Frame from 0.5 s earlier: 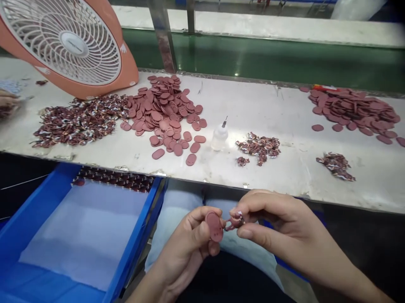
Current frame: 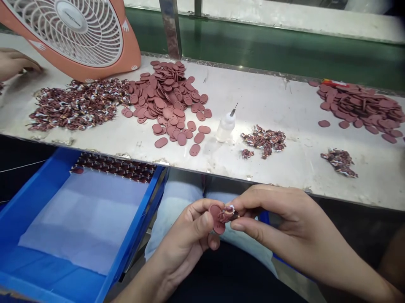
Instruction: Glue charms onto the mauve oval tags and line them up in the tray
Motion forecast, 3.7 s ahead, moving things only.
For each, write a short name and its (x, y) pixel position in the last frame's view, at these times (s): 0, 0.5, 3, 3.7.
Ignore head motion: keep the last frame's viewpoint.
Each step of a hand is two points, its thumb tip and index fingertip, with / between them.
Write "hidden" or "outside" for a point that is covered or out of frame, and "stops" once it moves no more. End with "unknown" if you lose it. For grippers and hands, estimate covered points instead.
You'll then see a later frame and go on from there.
mauve oval tag: (217, 219) (218, 217) (221, 220) (208, 214)
small dark red and white charm: (228, 213) (226, 214) (228, 232) (213, 215)
left hand: (211, 212)/(220, 215) (212, 208)/(219, 220) (213, 218)/(226, 218) (200, 204)/(217, 212)
right hand: (232, 225)/(227, 220) (233, 223)/(227, 219) (236, 240)/(221, 229) (220, 224)/(208, 211)

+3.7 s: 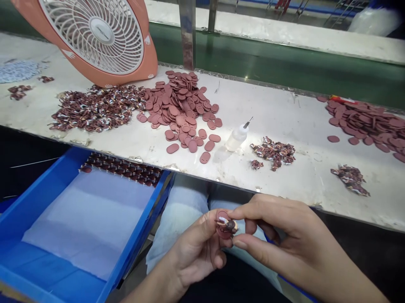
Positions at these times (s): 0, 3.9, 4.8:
left hand: (214, 214)/(229, 223) (154, 191)/(152, 188) (158, 183)/(155, 180)
right hand: (236, 236)/(225, 222) (215, 180)/(212, 175) (212, 174)/(209, 174)

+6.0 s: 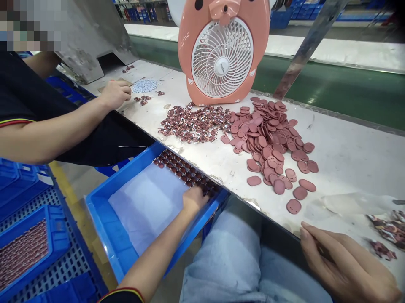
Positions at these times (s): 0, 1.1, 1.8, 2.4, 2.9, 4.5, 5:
small needle-tip glue bottle: (348, 205) (348, 205) (348, 205) (348, 205) (348, 205) hidden outside
left hand: (207, 195)/(203, 190) (206, 200)/(202, 196) (199, 196)/(196, 193) (200, 196)/(196, 192) (198, 191)/(194, 191) unknown
right hand: (301, 227)/(306, 229) (302, 227)/(308, 229) (303, 228)/(308, 230) (303, 228)/(307, 229) (308, 233)/(309, 229) unknown

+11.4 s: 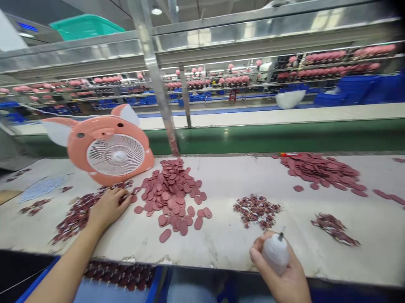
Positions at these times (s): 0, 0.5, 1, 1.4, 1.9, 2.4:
small needle-tip glue bottle: (276, 252) (283, 251) (283, 249) (282, 248) (284, 251) (293, 251)
handful of dark red charms: hidden hidden hidden hidden (121, 203) (124, 178)
left hand: (133, 196)/(131, 198) (125, 191)/(123, 190) (135, 193)/(133, 193) (126, 194)/(125, 194) (129, 201)/(127, 201) (139, 172)/(134, 173)
right hand: (255, 246)/(264, 243) (260, 245)/(269, 240) (259, 245)/(269, 239) (259, 244)/(268, 239) (261, 247)/(270, 241) (272, 243)/(278, 240)

